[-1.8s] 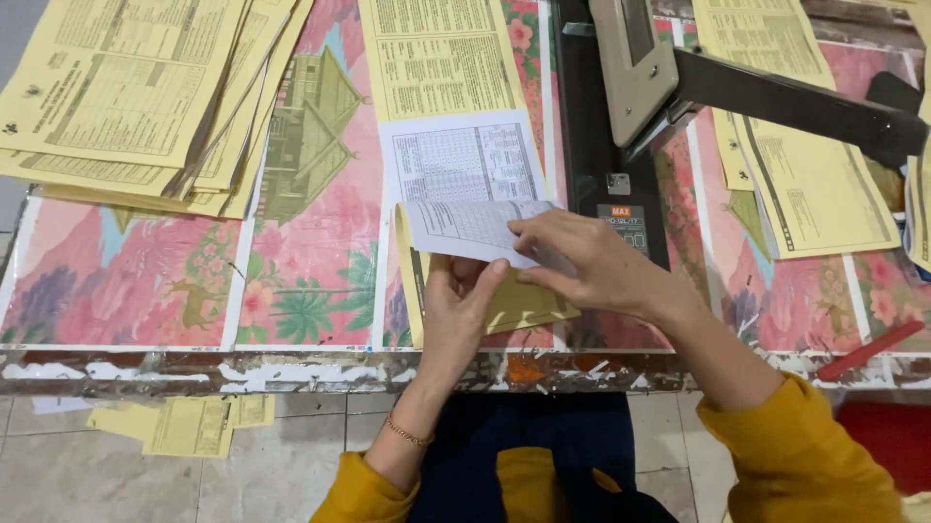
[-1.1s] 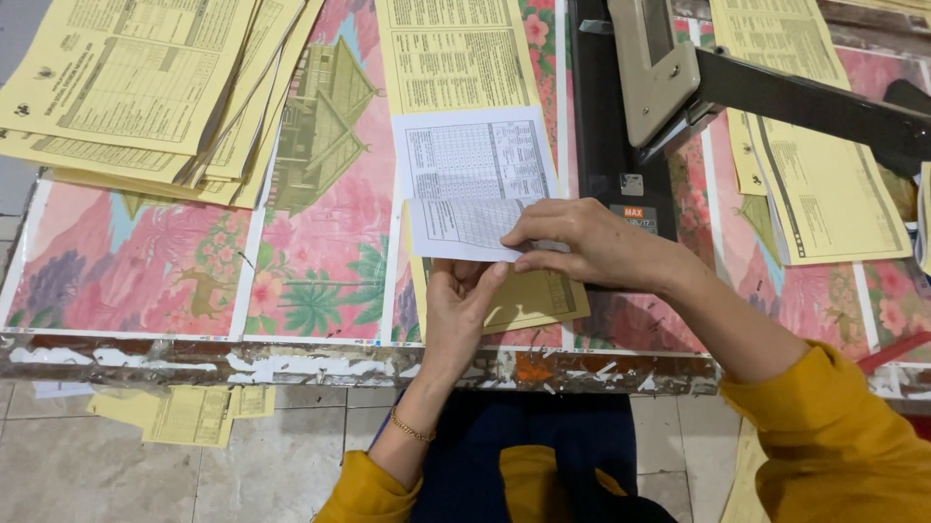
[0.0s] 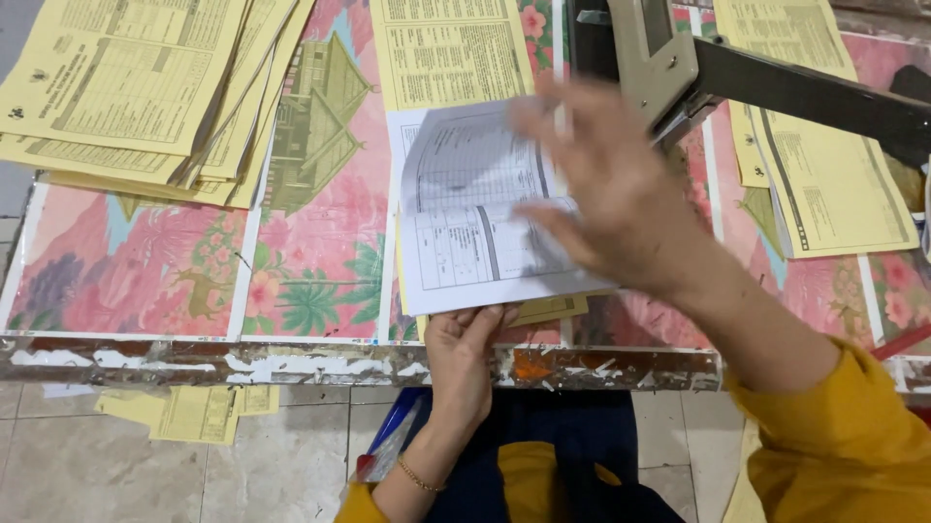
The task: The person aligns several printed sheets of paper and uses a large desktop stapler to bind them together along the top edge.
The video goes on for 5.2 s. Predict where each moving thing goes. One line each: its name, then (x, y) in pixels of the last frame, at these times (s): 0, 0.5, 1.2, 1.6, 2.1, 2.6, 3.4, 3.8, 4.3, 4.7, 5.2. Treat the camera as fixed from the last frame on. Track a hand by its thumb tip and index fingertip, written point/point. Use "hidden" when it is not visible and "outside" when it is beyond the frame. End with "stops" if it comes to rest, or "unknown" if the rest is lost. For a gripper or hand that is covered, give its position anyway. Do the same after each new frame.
yellow-covered booklet of printed sheets: (471, 174) (481, 181) (470, 205) (465, 219) (465, 236) (481, 201) (468, 144) (484, 138) stops
left hand: (503, 307)/(507, 295) (502, 321)/(497, 345) (502, 369)/(492, 336) (526, 446)/(498, 398) (396, 331)/(417, 335) (423, 199)/(425, 186) (397, 97)/(377, 73) (398, 23)/outside (398, 7)/outside outside (416, 0)/outside
right hand: (507, 208)/(511, 110) (510, 326)/(461, 288) (511, 375)/(477, 301) (527, 393)/(510, 367) (537, 490)/(521, 442) (540, 426)/(520, 391) (485, 421)/(496, 358) (513, 402)/(528, 375) (521, 395)/(540, 379) (518, 388)/(533, 375) (514, 397)/(536, 376)

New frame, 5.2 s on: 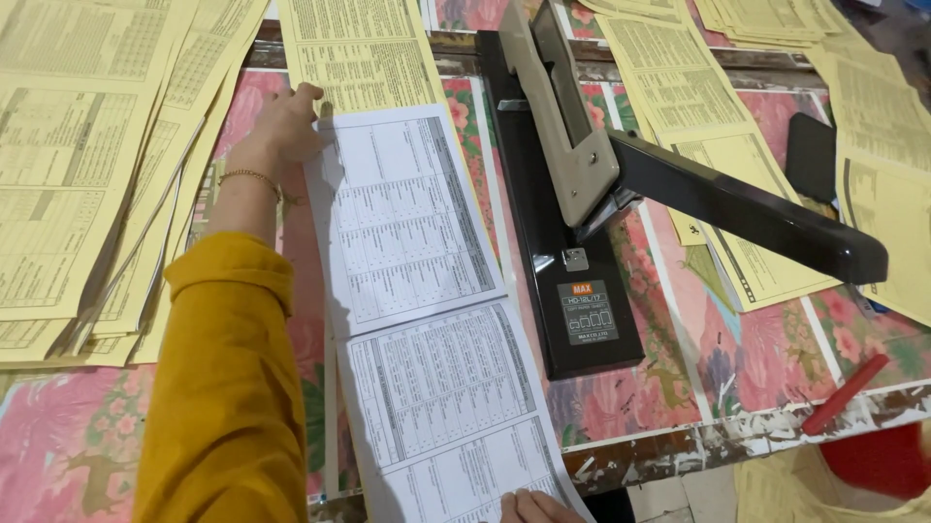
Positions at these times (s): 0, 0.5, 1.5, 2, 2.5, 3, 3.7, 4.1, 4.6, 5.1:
yellow-covered booklet of printed sheets: (413, 259) (413, 261) (409, 323) (410, 331) (418, 332) (417, 314) (407, 273) (405, 242) (408, 241) (422, 265)
left hand: (324, 132)/(321, 93) (331, 141)/(323, 131) outside (347, 522)/(336, 472) (330, 382)/(327, 351) (400, 333)/(392, 297) (323, 200)/(320, 182) (314, 120)/(312, 77) (329, 112)/(324, 104) (383, 340)/(391, 333)
right hand: outside/(500, 503) outside/(476, 516) outside (535, 429)/(535, 384) (523, 386)/(526, 356) (506, 368)/(502, 339) (429, 315)/(420, 277) (443, 323)/(431, 276) (446, 323)/(434, 277) (547, 311)/(541, 309)

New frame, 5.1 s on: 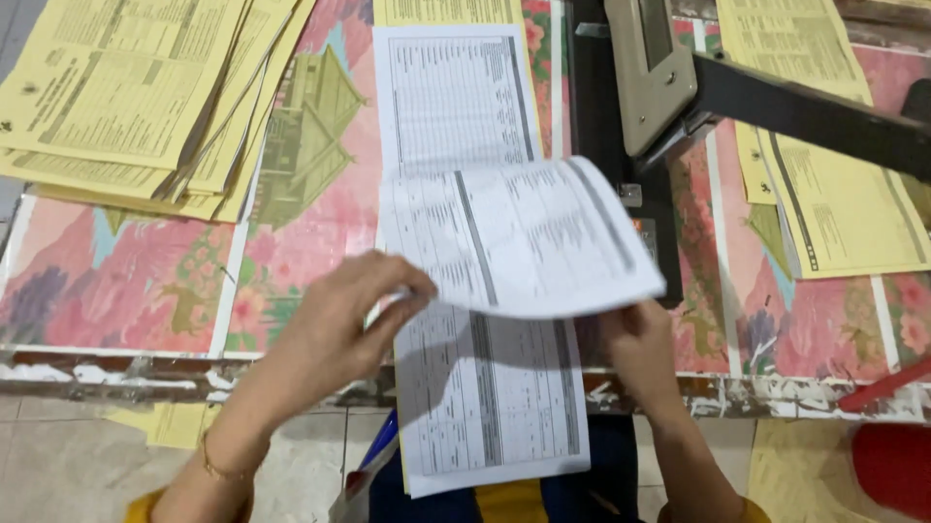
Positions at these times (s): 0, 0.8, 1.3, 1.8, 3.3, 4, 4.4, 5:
yellow-covered booklet of printed sheets: (473, 232) (469, 267) (459, 283) (479, 282) (468, 281) (465, 286) (465, 282) (468, 254)
left hand: (421, 307)/(430, 301) (393, 463)/(387, 418) (392, 458)/(396, 423) (437, 331)/(432, 309) (408, 482)/(383, 420) (407, 514)/(378, 435) (405, 511)/(379, 440) (405, 506)/(379, 436)
right hand: (600, 302)/(593, 298) (565, 381)/(567, 334) (595, 421)/(595, 429) (571, 451)/(562, 455) (548, 459)/(550, 431) (538, 496)/(577, 412) (590, 454)/(572, 432) (575, 447)/(568, 427)

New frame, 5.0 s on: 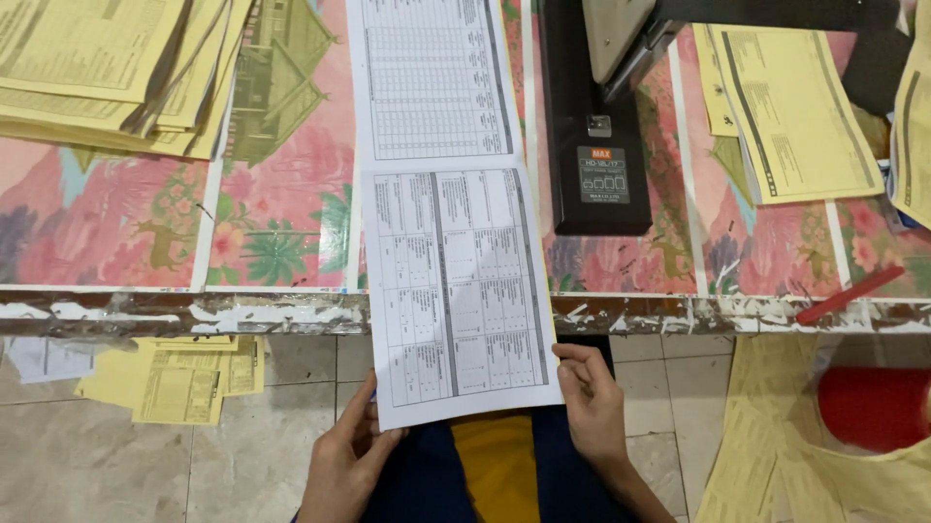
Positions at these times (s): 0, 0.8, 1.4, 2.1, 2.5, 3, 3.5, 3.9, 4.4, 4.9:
yellow-covered booklet of printed sheets: (449, 189) (438, 189) (443, 149) (445, 148) (447, 150) (448, 144) (614, 355) (552, 280) (581, 231) (613, 213)
left hand: (399, 434)/(370, 372) (346, 396)/(361, 364) (366, 213)/(382, 201) (369, 238)/(395, 200) (462, 322)/(461, 258) (411, 326)/(435, 283) (495, 331)/(513, 263) (495, 152)/(490, 146) (527, 66)/(518, 58) (562, 51)/(521, 37)
right hand: (561, 369)/(554, 352) (577, 361)/(523, 349) (539, 260)/(543, 269) (527, 239)/(539, 234) (534, 245)/(552, 239) (529, 305)/(511, 279) (771, 283)/(815, 204) (644, 259)/(630, 232) (655, 169)/(657, 132) (603, 195)/(607, 149)

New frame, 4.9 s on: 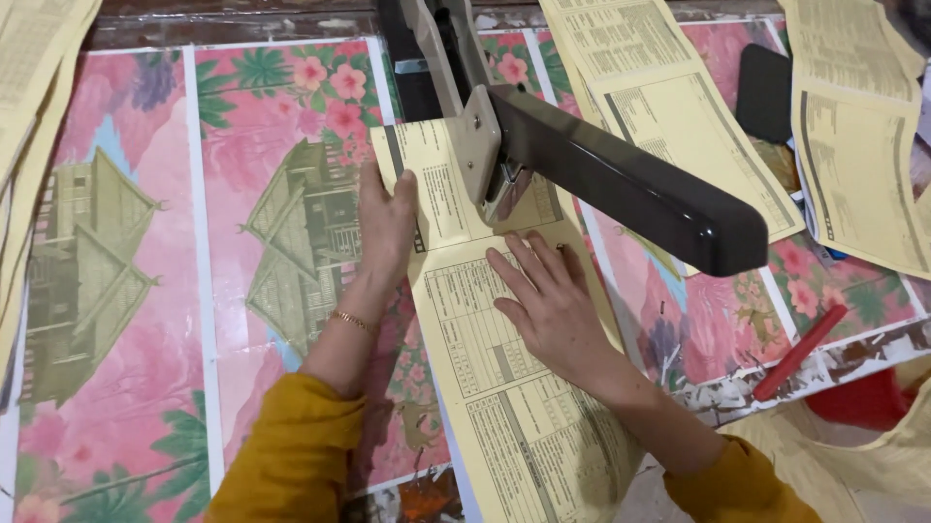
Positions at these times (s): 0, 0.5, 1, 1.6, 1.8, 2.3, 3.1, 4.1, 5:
yellow-covered booklet of printed sheets: (509, 320) (502, 330) (539, 309) (533, 321) (530, 317) (535, 323) (540, 322) stops
left hand: (413, 168)/(374, 152) (442, 269)/(419, 224) (462, 248)/(457, 220) (459, 244)/(463, 222) (459, 238)/(462, 217) (463, 244)/(467, 219) (469, 234)/(471, 213) (452, 254)/(456, 210) (461, 255)/(467, 212)
right hand: (494, 301)/(488, 253) (500, 304)/(488, 257) (627, 157)/(570, 106) (546, 308)/(561, 163) (550, 300)/(559, 157) (566, 306)/(562, 160) (566, 299)/(563, 160) (562, 290)/(561, 150) (606, 102)/(561, 97)

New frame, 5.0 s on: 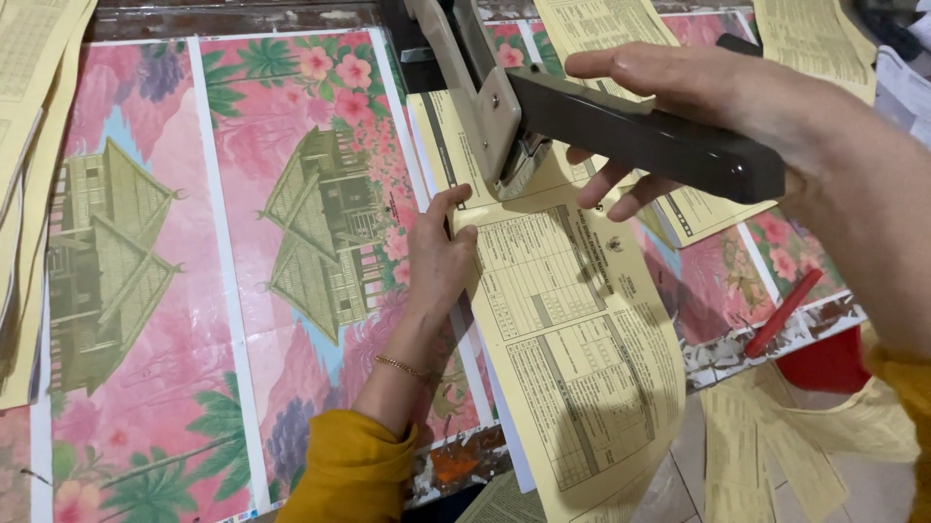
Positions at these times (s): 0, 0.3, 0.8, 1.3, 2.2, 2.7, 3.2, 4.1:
left hand: (464, 232)/(468, 191) (474, 229)/(470, 184) (474, 223)/(469, 182) (475, 216)/(472, 186) (469, 216)/(473, 197) (472, 218)/(476, 196) (472, 223)/(477, 196) (470, 215)/(476, 201)
right hand: (611, 67)/(562, 70) (591, 163)/(600, 189) (585, 187)/(582, 186) (581, 188)/(579, 183) (654, 122)/(626, 41) (598, 238)/(589, 129) (592, 246)/(584, 133) (558, 255)/(558, 147)

